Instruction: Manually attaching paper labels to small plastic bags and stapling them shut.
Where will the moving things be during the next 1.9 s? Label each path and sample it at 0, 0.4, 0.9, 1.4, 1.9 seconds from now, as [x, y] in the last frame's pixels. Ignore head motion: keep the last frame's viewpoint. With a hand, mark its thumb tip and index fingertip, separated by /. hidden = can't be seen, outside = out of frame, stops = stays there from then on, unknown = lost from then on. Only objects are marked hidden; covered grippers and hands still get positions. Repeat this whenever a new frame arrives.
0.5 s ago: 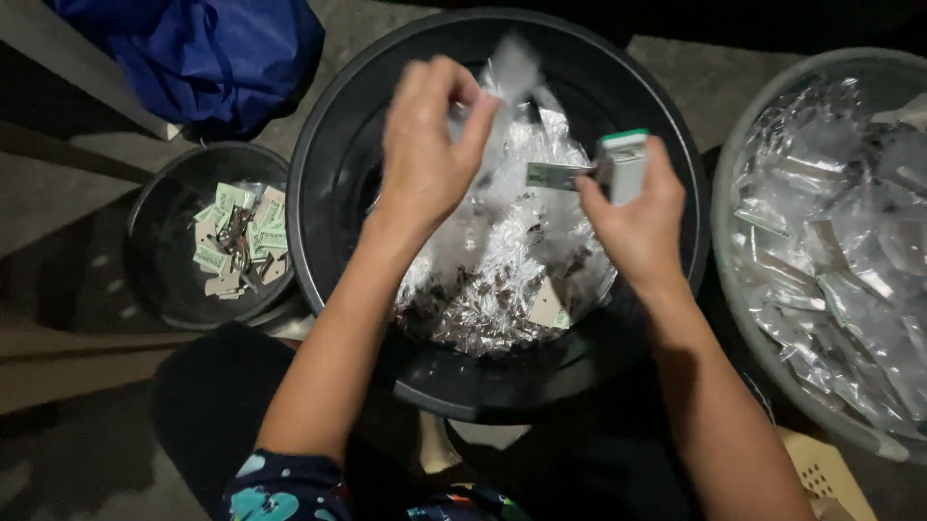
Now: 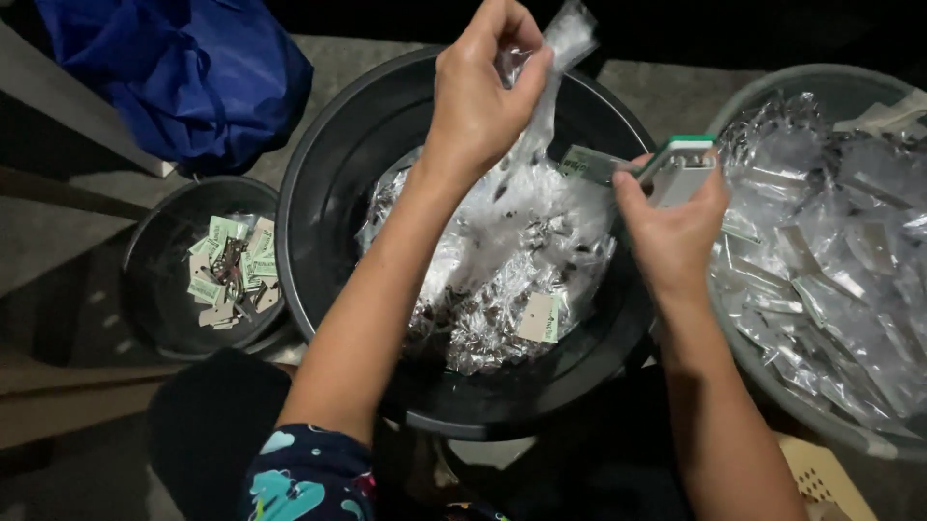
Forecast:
green and gray stapler: [681, 169] [660, 180] [632, 176] [648, 156] [640, 164]
folded paper label: [595, 165] [585, 174] [558, 175] [554, 162] [559, 183]
small clear plastic bag: [545, 80] [526, 125] [505, 106] [506, 175] [537, 229]
left hand: [544, 51]/[529, 52] [520, 114]/[508, 105] [506, 102]/[493, 97] [540, 200]/[499, 148] [555, 206]/[553, 173]
right hand: [621, 173]/[658, 155] [614, 173]/[641, 166] [583, 184]/[609, 173] [586, 161]/[620, 147] [570, 181]/[608, 161]

